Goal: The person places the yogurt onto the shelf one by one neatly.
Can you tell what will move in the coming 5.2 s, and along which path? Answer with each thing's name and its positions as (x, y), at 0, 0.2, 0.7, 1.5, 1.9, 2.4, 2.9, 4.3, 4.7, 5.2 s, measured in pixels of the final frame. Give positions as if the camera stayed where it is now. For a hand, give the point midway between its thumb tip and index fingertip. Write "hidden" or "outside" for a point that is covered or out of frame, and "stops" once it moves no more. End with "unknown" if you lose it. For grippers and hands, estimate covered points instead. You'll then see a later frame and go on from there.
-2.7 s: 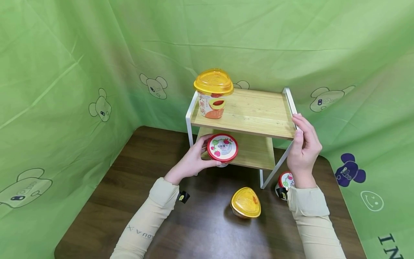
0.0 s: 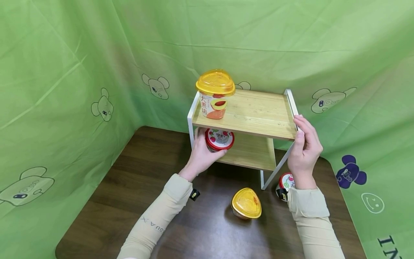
left hand: (222, 136) (222, 136) (221, 134) (218, 134) (217, 131) (221, 131) (217, 140) (200, 129) (201, 117) (206, 114)

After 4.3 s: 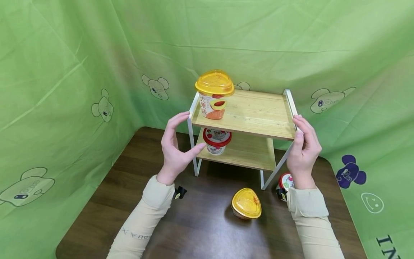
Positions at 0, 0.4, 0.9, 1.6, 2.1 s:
left hand: (199, 129) (200, 117) (206, 114) (208, 117) (209, 120)

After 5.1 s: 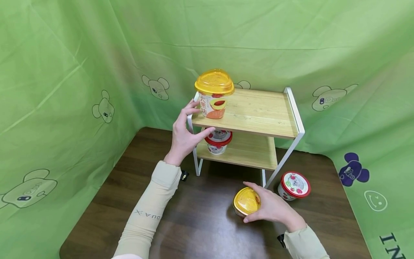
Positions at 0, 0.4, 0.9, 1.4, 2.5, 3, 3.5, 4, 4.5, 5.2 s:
peach yogurt cup with yellow domed lid: (246, 203) (246, 203) (246, 203) (246, 203) (245, 193) (245, 188) (246, 183) (249, 175) (250, 169) (252, 166)
right hand: (248, 202) (248, 204) (250, 205) (250, 205) (250, 192) (251, 184) (253, 179) (259, 170) (258, 165) (261, 161)

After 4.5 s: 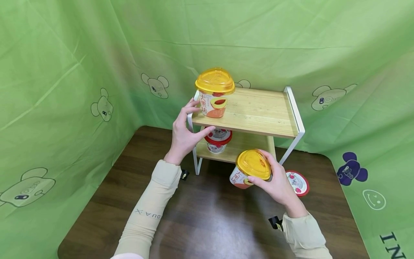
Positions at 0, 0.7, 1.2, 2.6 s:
peach yogurt cup with yellow domed lid: (250, 168) (253, 165) (256, 160) (271, 141)
right hand: (258, 164) (261, 161) (266, 159) (282, 136)

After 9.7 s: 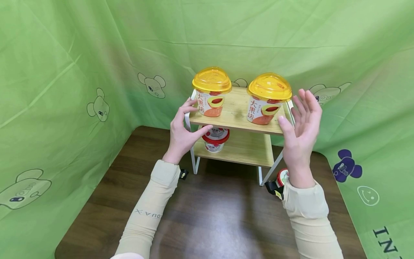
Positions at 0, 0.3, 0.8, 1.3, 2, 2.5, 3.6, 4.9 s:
right hand: (300, 104) (303, 107) (305, 111) (313, 116) (323, 127) (326, 135) (312, 155) (299, 173)

